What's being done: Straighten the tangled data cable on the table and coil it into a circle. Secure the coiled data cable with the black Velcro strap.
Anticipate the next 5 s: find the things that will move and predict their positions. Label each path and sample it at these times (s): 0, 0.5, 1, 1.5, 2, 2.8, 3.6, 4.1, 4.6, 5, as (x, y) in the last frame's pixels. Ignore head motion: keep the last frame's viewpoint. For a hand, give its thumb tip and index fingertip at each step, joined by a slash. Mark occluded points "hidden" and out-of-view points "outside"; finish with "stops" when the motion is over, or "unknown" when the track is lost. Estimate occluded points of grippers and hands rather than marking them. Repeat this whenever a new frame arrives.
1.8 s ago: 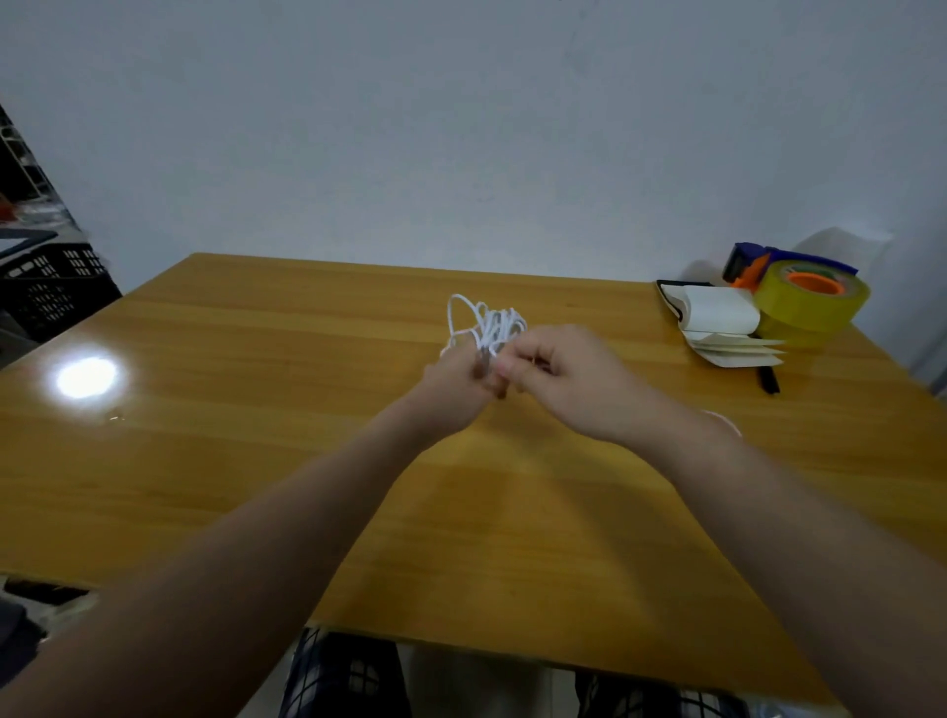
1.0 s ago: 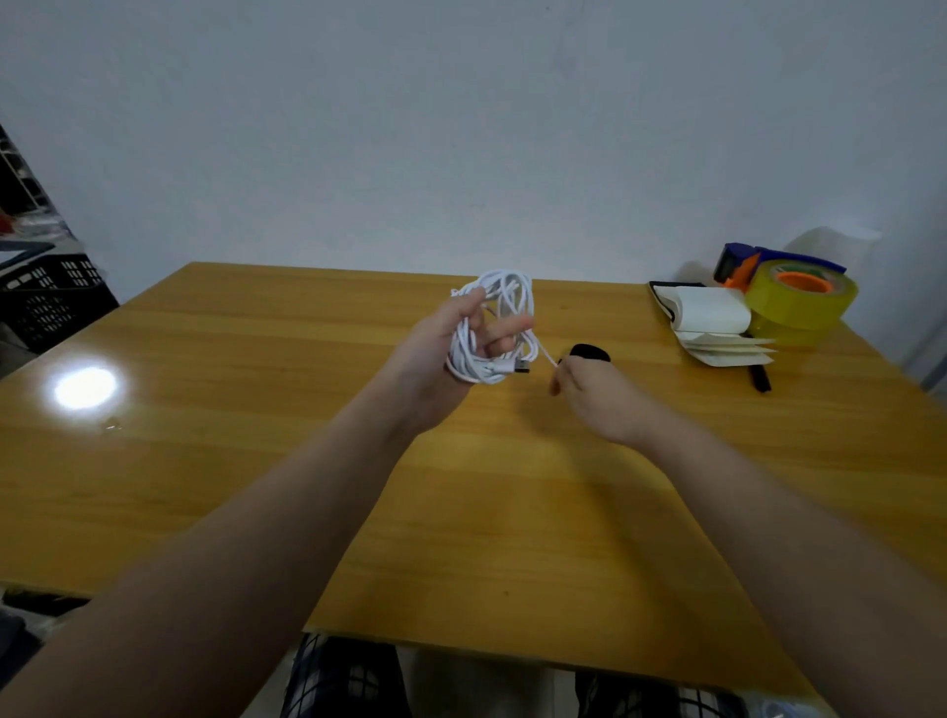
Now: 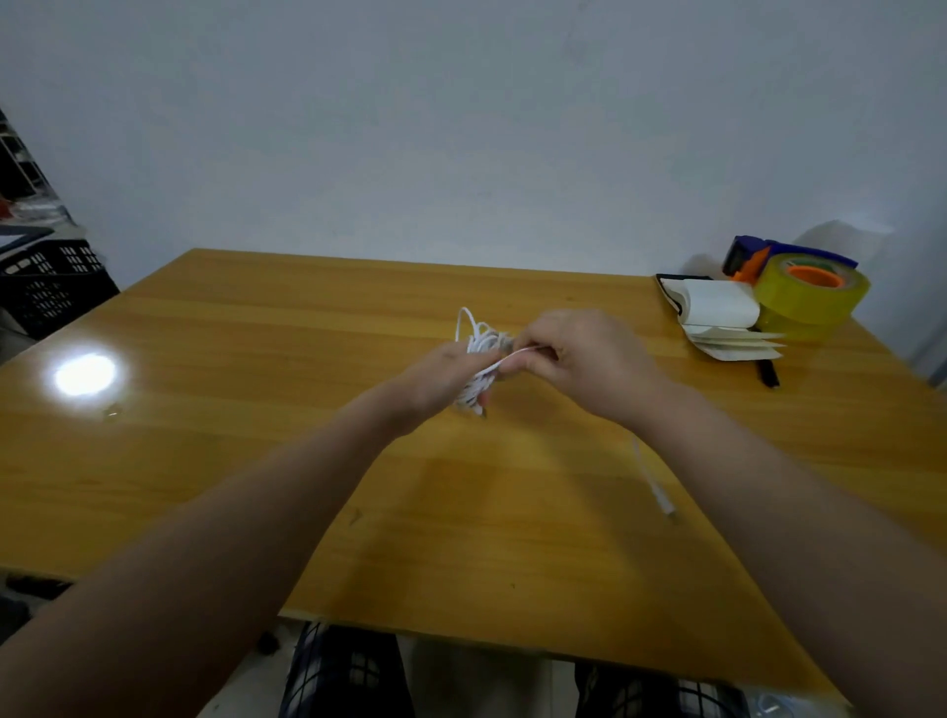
white data cable: (482, 355) (482, 337) (476, 285) (490, 360) (535, 404) (542, 395) (528, 452) (512, 408) (531, 443) (527, 438)
black Velcro strap: (599, 348) (599, 348) (599, 348) (599, 348) (599, 348) (599, 348) (582, 394) (553, 374) (563, 395) (582, 406)
left hand: (515, 335)/(496, 393) (489, 294)/(455, 347) (488, 260)/(488, 295) (519, 328)/(527, 358) (515, 286)/(541, 364) (537, 349)/(540, 359) (543, 392)/(556, 381) (502, 365)/(515, 364) (531, 388)/(544, 391) (536, 378)/(549, 381)
right hand: (498, 356)/(510, 355) (585, 296)/(584, 318) (523, 370)/(511, 380) (496, 364)/(503, 362) (513, 356)/(512, 325) (571, 321)/(566, 303) (556, 378)/(548, 388) (569, 368)/(567, 360) (540, 388)/(548, 387) (556, 377)/(571, 406)

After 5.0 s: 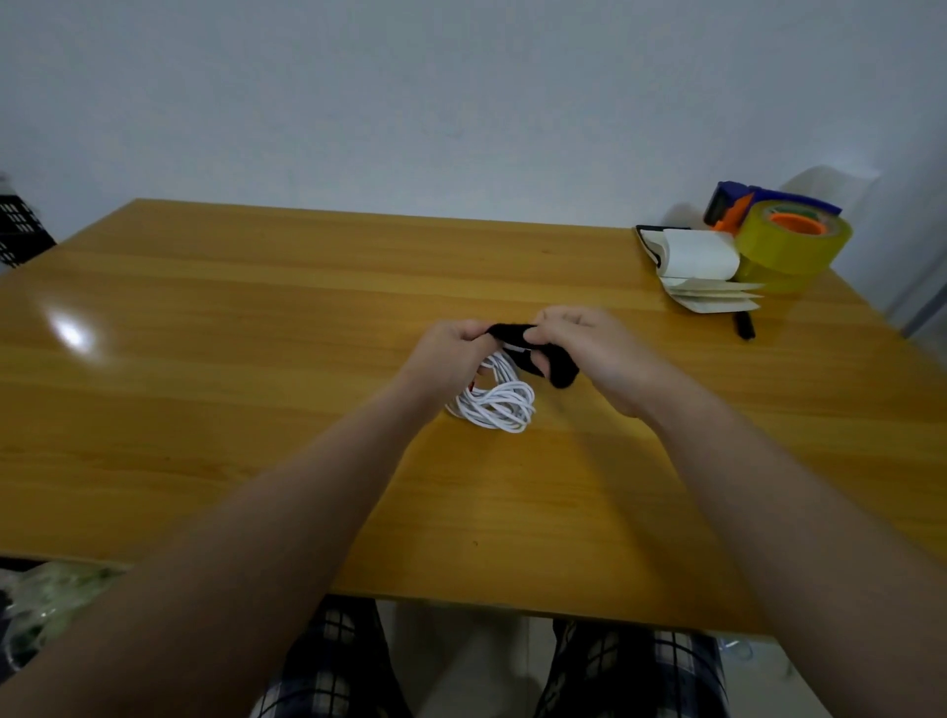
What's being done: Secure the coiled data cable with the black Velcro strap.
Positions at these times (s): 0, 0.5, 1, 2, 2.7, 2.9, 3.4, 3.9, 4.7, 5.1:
black Velcro strap: (539, 349) (523, 352) (525, 313) (528, 358) (505, 334) (497, 339) (504, 336) (502, 326) (490, 331) (501, 321)
left hand: (503, 330)/(518, 334) (490, 329)/(497, 333) (519, 327)/(524, 341) (498, 334)/(513, 343) (500, 344)/(494, 341) (489, 327)/(493, 361) (509, 331)/(507, 359) (500, 307)/(519, 352) (489, 327)/(498, 355) (492, 325)/(493, 338)
right hand: (522, 327)/(537, 357) (542, 355)/(512, 343) (536, 320)/(535, 312) (531, 361)/(530, 360) (506, 340)/(506, 349) (494, 367)/(505, 366) (496, 361)/(507, 354) (494, 360)/(497, 311) (492, 358)/(494, 327) (509, 346)/(512, 319)

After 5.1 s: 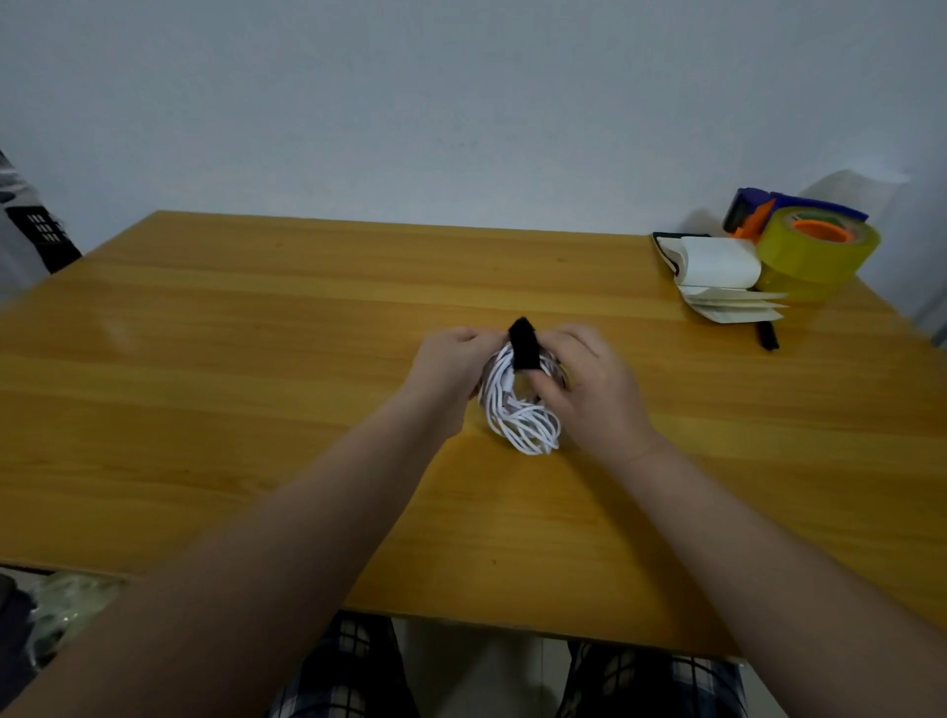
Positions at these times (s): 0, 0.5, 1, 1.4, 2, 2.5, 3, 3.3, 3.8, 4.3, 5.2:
black Velcro strap: (524, 343) (542, 345) (541, 354) (556, 348) (541, 352) (529, 330) (529, 354) (530, 362) (522, 364) (521, 357) (540, 353)
left hand: (509, 338)/(510, 352) (524, 317)/(508, 362) (529, 342)/(525, 362) (537, 320)/(541, 377) (525, 327)/(534, 377) (546, 339)/(532, 360) (534, 343)/(525, 375) (544, 347)/(518, 387) (521, 342)/(538, 367) (524, 332)/(538, 369) (541, 318)/(511, 371)
right hand: (527, 360)/(530, 333) (544, 359)/(547, 340) (545, 365)/(550, 340) (542, 365)/(557, 351) (531, 364)/(552, 348) (524, 348)/(541, 326) (519, 384)/(506, 335) (527, 382)/(520, 347) (534, 363)/(517, 305) (530, 360)/(522, 357) (551, 346)/(535, 339)

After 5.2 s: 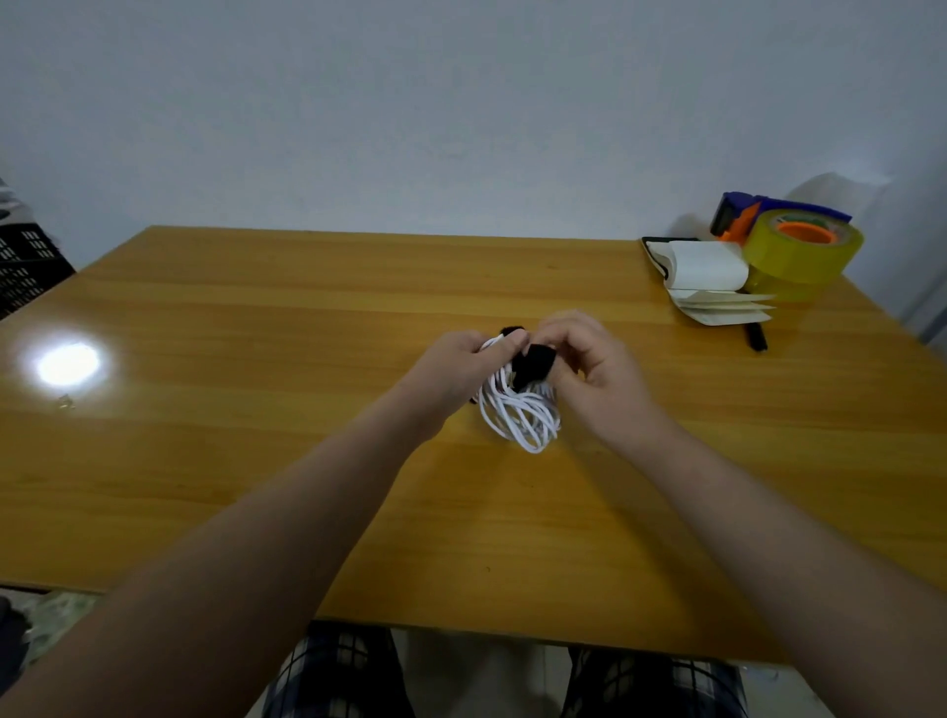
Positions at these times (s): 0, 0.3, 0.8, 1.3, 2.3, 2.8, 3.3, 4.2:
white data cable: (518, 400) (509, 394) (514, 423) (492, 430) (523, 407) (524, 410) (527, 408) (519, 398)
black Velcro strap: (530, 360) (513, 357) (534, 347) (512, 372) (533, 357) stops
left hand: (529, 326)/(502, 378) (517, 326)/(501, 360) (522, 358)/(526, 366) (510, 375)/(508, 407) (527, 353)/(533, 354) (517, 347)/(516, 373) (519, 352)/(516, 369) (507, 343)/(508, 363)
right hand: (540, 353)/(523, 346) (524, 366)/(503, 361) (541, 303)/(525, 304) (518, 385)/(497, 361) (575, 296)/(585, 361) (525, 383)/(525, 341) (526, 391)/(515, 338) (559, 345)/(544, 341)

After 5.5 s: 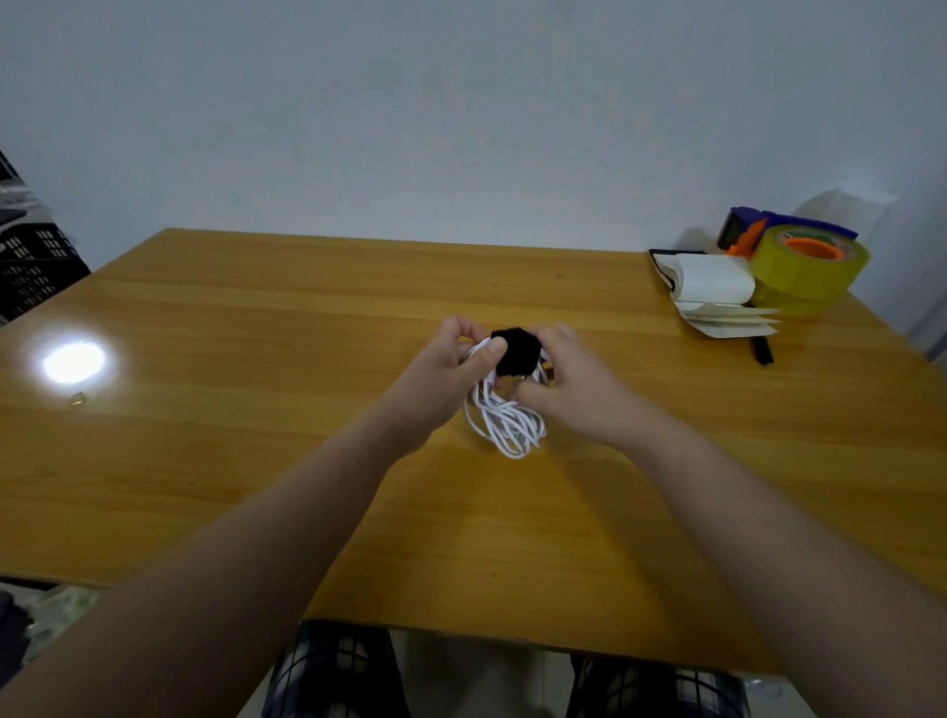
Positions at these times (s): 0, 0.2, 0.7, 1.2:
white data cable: (506, 401) (514, 406) (511, 402) (508, 422)
black Velcro strap: (516, 352) (526, 355) (514, 355) (509, 377)
left hand: (499, 341)/(489, 345) (510, 343)/(502, 352) (501, 345)/(505, 376) (500, 344)/(508, 375)
right hand: (506, 384)/(501, 343) (515, 381)/(508, 345) (508, 371)/(504, 325) (502, 391)/(481, 325)

